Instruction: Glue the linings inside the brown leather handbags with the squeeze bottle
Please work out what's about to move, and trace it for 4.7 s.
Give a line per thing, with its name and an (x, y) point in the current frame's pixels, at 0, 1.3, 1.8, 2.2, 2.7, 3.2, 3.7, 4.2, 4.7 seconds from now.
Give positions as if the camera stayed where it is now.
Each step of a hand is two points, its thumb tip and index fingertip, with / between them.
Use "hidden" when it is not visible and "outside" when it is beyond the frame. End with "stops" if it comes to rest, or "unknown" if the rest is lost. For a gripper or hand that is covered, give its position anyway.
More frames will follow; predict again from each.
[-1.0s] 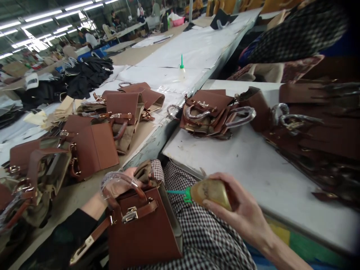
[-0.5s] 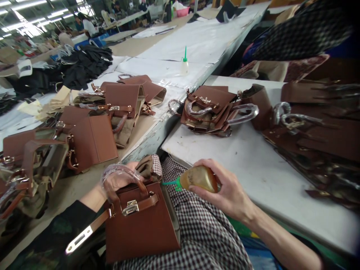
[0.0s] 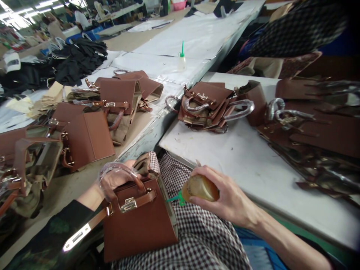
brown leather handbag with olive lining: hidden (139, 221) (139, 222) (142, 215) (146, 207) (143, 208) stops
amber glue squeeze bottle with green nozzle: (198, 190) (200, 190) (203, 206) (208, 193) (203, 177) (197, 179) (197, 183) (198, 187) (199, 202)
right hand: (191, 196)/(191, 178) (193, 196)/(194, 177) (197, 213)/(194, 196) (204, 191)/(203, 179) (199, 181)/(203, 168) (193, 180)/(194, 168) (193, 185)/(194, 174) (196, 183)/(197, 178) (196, 199)/(193, 193)

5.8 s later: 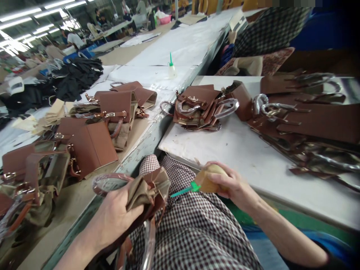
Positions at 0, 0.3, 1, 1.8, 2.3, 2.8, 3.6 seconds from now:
brown leather handbag with olive lining: (142, 204) hidden hidden (158, 176) (159, 175) stops
amber glue squeeze bottle with green nozzle: (210, 179) (222, 174) (252, 192) (228, 178) (223, 186) (222, 187) (212, 194)
right hand: (207, 174)/(204, 170) (226, 166)/(215, 160) (253, 190)/(254, 173) (219, 177)/(232, 161) (216, 187)/(224, 172) (214, 186)/(223, 172) (205, 194)/(210, 182)

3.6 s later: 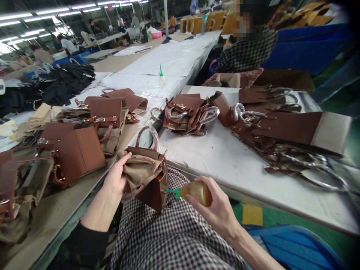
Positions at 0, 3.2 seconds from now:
amber glue squeeze bottle with green nozzle: (196, 194) (200, 186)
left hand: (134, 154)/(135, 152) (126, 157)/(128, 153)
right hand: (190, 194)/(195, 182) (197, 183)/(201, 175)

